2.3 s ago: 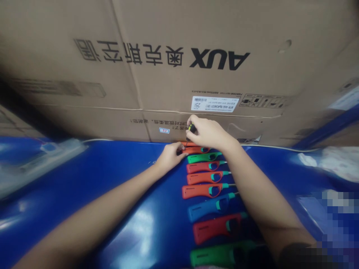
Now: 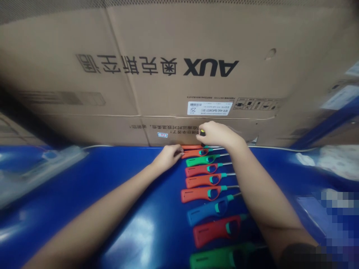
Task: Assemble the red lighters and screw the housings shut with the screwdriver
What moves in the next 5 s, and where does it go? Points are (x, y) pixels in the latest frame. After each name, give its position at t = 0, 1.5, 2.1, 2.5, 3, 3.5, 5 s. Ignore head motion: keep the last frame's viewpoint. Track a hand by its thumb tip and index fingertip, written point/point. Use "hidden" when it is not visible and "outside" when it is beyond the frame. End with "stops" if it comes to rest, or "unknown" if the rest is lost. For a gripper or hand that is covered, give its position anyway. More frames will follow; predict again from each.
left hand: (182, 154)/(183, 155) (182, 154)/(183, 153) (182, 154)/(182, 153) (184, 151)/(183, 151) (183, 153)/(180, 153) (184, 150)/(179, 152) (152, 157)/(150, 164)

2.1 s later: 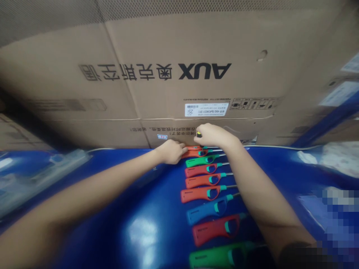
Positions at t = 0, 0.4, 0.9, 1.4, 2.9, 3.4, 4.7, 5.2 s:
black and yellow screwdriver: (199, 135) (199, 135) (199, 136) (198, 136) (198, 136) (199, 136) (200, 129) (192, 134)
left hand: (182, 155)/(182, 153) (184, 152)/(182, 152) (183, 154)/(180, 154) (183, 150)/(179, 153) (152, 158)/(150, 165) (171, 153)/(175, 150) (187, 165)/(194, 160) (182, 155)/(184, 151)
right hand: (197, 138)/(199, 139) (197, 139)/(199, 139) (197, 139)/(198, 139) (196, 139)/(198, 140) (198, 140)/(200, 143) (198, 140)/(200, 142) (191, 134)/(196, 137) (187, 137)/(190, 139)

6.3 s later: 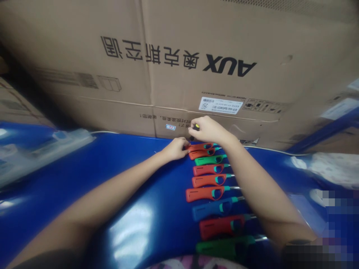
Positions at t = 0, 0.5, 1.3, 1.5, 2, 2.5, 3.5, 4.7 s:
black and yellow screwdriver: (196, 128) (198, 128) (217, 134) (217, 128) (203, 127) (195, 124) (195, 128) (197, 127)
right hand: (192, 130)/(192, 133) (195, 130)/(194, 133) (213, 137)/(214, 141) (210, 130)/(212, 133) (197, 129)/(197, 132) (186, 123)/(195, 130) (191, 126)/(195, 128) (193, 125)/(196, 125)

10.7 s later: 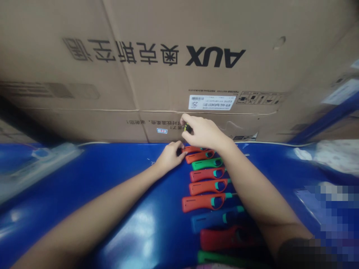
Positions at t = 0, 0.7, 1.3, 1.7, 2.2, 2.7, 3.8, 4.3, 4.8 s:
black and yellow screwdriver: (187, 129) (189, 129) (208, 127) (212, 131) (214, 132) (212, 133) (216, 123) (233, 120) (274, 157)
green utility lighter: (224, 260) (224, 260) (224, 260) (224, 260) (224, 260) (224, 260) (224, 260) (242, 267) (228, 243)
red utility lighter: (227, 239) (227, 239) (227, 239) (227, 239) (227, 239) (227, 239) (227, 239) (243, 243) (232, 236)
left hand: (185, 152)/(185, 151) (185, 152)/(184, 151) (184, 149)/(184, 150) (185, 148)/(185, 150) (181, 140)/(177, 144) (153, 154)/(153, 157) (154, 148)/(158, 148) outside/(258, 248) outside/(243, 239)
right hand: (187, 132)/(182, 126) (187, 133)/(182, 122) (202, 128)/(205, 128) (205, 134)/(207, 134) (206, 136)/(208, 135) (205, 137)/(208, 137) (206, 126)/(210, 127) (217, 118)/(216, 119) (257, 149)/(261, 150)

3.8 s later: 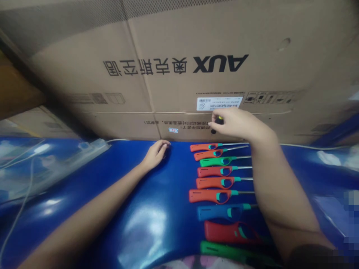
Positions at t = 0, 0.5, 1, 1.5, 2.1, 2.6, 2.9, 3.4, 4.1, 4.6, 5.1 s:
black and yellow screwdriver: (219, 121) (228, 115) (277, 151) (275, 166) (290, 183) stops
green utility lighter: (231, 253) (245, 260) (232, 239) (232, 236) (231, 237) (233, 242) (223, 244) outside outside outside outside
red utility lighter: (232, 232) (245, 237) (234, 227) (235, 230) (238, 237) (234, 241) stops
left hand: (166, 145)/(170, 145) outside/(258, 240) (232, 268)/(244, 230) (231, 265)/(238, 227) (228, 261)/(231, 240) (222, 258)/(224, 246) outside/(226, 259) outside outside outside unknown
right hand: (212, 125)/(216, 126) (218, 117)/(219, 118) (263, 147)/(269, 149) (273, 168)/(282, 165) (253, 221)/(249, 221) (258, 267)/(258, 259) (234, 261)/(237, 260) outside outside outside outside

